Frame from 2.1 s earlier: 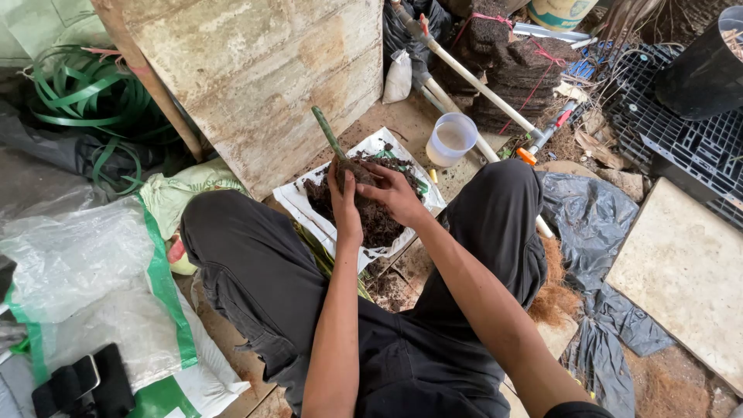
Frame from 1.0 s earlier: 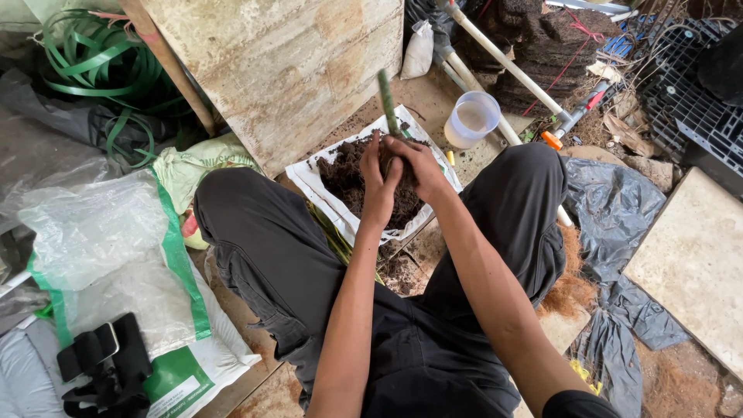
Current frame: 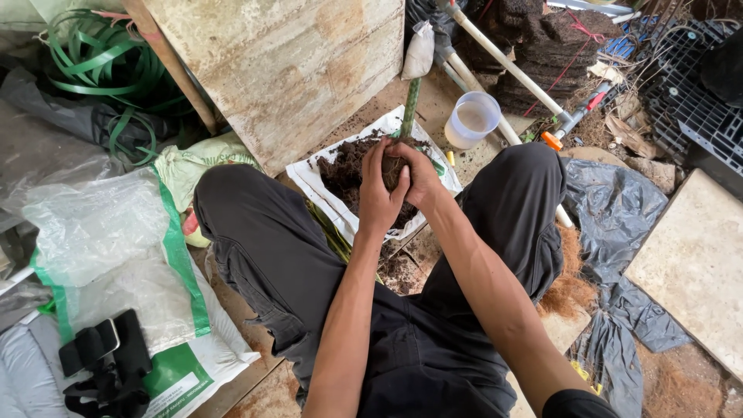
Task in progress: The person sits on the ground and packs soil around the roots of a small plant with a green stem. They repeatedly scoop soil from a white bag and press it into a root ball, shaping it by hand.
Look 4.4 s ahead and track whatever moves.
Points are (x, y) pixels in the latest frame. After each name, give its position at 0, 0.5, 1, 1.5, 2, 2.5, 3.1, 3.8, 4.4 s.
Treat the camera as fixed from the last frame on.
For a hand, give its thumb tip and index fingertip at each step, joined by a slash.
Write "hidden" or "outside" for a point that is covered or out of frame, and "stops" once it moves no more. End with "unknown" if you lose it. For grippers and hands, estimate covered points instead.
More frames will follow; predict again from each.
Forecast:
left hand: (406, 167)/(385, 138) (395, 163)/(378, 137) (395, 164)/(369, 136) (402, 164)/(383, 137) (395, 158)/(385, 142) (386, 159)/(384, 143) (366, 158)/(357, 141) (380, 161)/(380, 142) (397, 165)/(381, 143)
right hand: (392, 145)/(386, 147) (394, 136)/(381, 139) (407, 131)/(384, 138) (394, 143)/(385, 146) (393, 143)/(387, 146) (395, 143)/(389, 144) (385, 142)/(376, 148) (401, 134)/(388, 146) (391, 140)/(386, 141)

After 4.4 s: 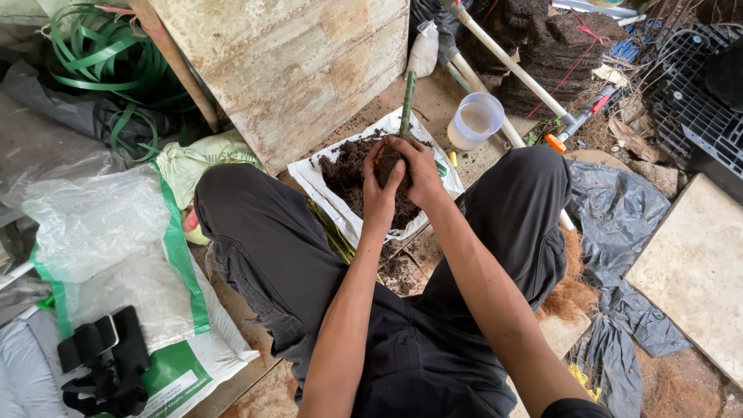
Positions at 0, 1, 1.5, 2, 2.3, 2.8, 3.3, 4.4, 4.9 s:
green-stemmed plant with soil root ball: (392, 157) (384, 152) (384, 155) (365, 158) (348, 170) (349, 175) (351, 180) (352, 174) (353, 174)
left hand: (399, 165)/(384, 142) (389, 164)/(377, 142) (399, 167)/(378, 139) (375, 164)/(365, 163) (357, 163)/(348, 168) (358, 169)/(348, 178) (362, 174)/(349, 183) (365, 169)/(349, 178) (365, 167)/(350, 175)
right hand: (394, 139)/(389, 140) (403, 135)/(383, 144) (394, 133)/(383, 136) (387, 122)/(377, 145) (404, 151)/(402, 157) (382, 166)/(392, 155) (375, 178)/(387, 179) (397, 157)/(387, 153) (391, 164)/(384, 163)

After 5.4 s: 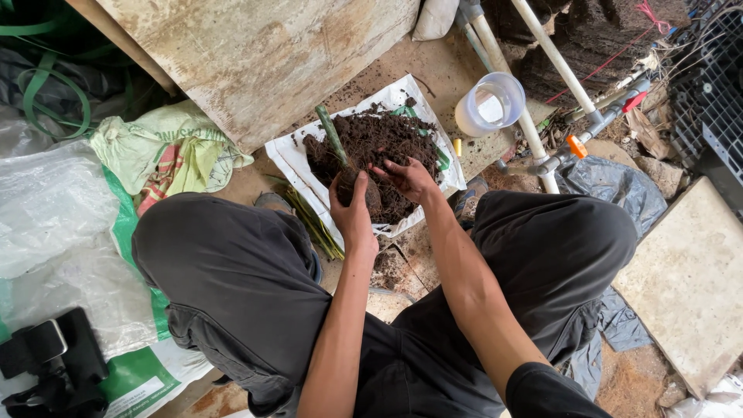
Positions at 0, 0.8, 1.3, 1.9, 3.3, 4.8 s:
green-stemmed plant with soil root ball: (348, 176) (350, 174) (354, 171) (382, 166) (396, 171) (401, 160)
left hand: (364, 176)/(342, 175) (366, 176)/(343, 174) (367, 172)/(345, 170) (372, 169)/(370, 155) (367, 174)/(336, 150) (383, 173)/(377, 152)
right hand: (390, 160)/(384, 157) (397, 156)/(406, 154) (427, 129)/(398, 132) (432, 136)/(404, 131) (377, 161)/(371, 161) (426, 137)/(389, 150)

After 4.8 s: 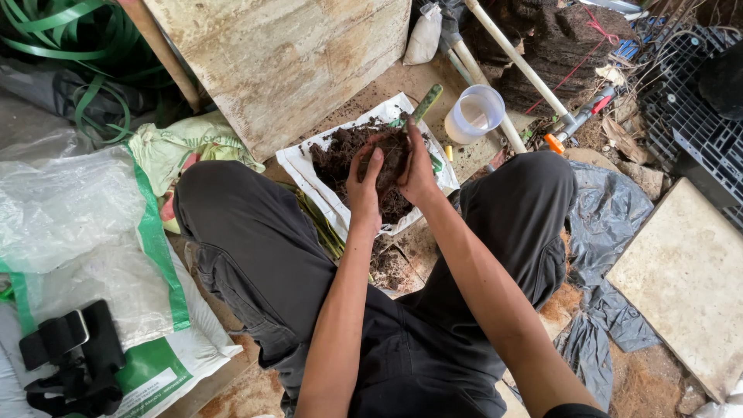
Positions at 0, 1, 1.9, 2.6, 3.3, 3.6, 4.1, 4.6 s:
right hand: (413, 124)/(382, 139) (395, 131)/(370, 135) (401, 134)/(372, 131) (386, 136)/(376, 140) (402, 130)/(384, 133) (398, 135)/(379, 134) (380, 147)/(382, 151) (380, 144)/(388, 142)

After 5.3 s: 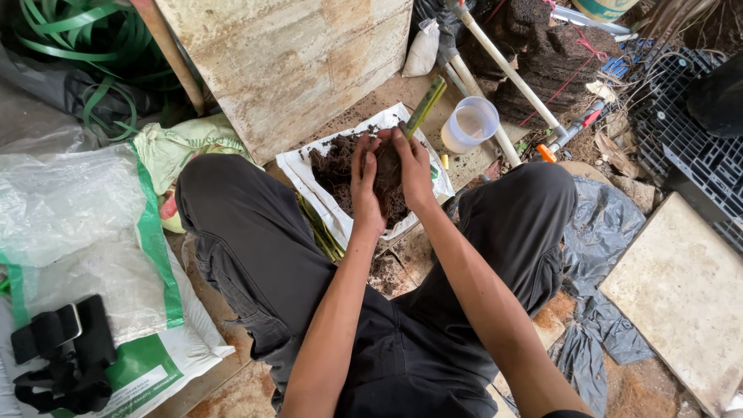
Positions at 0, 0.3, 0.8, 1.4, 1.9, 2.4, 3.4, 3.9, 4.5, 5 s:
green-stemmed plant with soil root ball: (391, 152) (397, 158) (393, 158) (390, 149) (383, 145) (380, 142) (380, 145) (373, 146) (390, 146) (403, 146)
left hand: (370, 159)/(366, 136) (381, 159)/(362, 137) (387, 162)/(364, 136) (367, 155)/(361, 140) (388, 163)/(368, 140) (365, 158)/(364, 141) (371, 161)/(370, 142) (358, 160)/(363, 138) (355, 162)/(364, 137) (382, 162)/(364, 134)
right hand: (400, 136)/(385, 139) (404, 140)/(389, 137) (404, 131)/(385, 146) (405, 138)/(392, 133) (391, 136)/(381, 131) (384, 153)/(385, 135) (382, 167)/(387, 134) (390, 154)/(384, 139) (374, 154)/(386, 138) (389, 143)/(394, 134)

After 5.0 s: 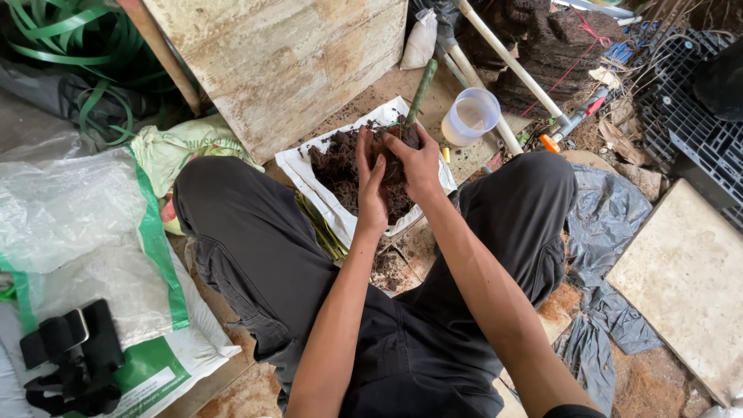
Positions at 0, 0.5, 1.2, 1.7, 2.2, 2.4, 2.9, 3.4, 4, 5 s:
green-stemmed plant with soil root ball: (402, 139) (398, 140) (391, 138) (388, 142) (381, 151) (378, 157) (381, 160) (382, 157) (397, 155) (388, 157)
left hand: (381, 157)/(362, 127) (384, 162)/(364, 130) (372, 163)/(356, 129) (368, 164)/(357, 129) (367, 153)/(369, 137) (366, 153)/(370, 142) (366, 151)/(374, 146) (360, 152)/(375, 139) (373, 158)/(362, 133) (325, 161)/(360, 146)
right hand: (387, 136)/(393, 127) (380, 139)/(394, 133) (375, 147)/(396, 128) (406, 130)/(383, 124) (392, 135)/(371, 138) (385, 142)/(371, 145) (387, 143)/(372, 148) (376, 154)/(369, 142) (399, 138)/(391, 134) (369, 159)/(375, 148)

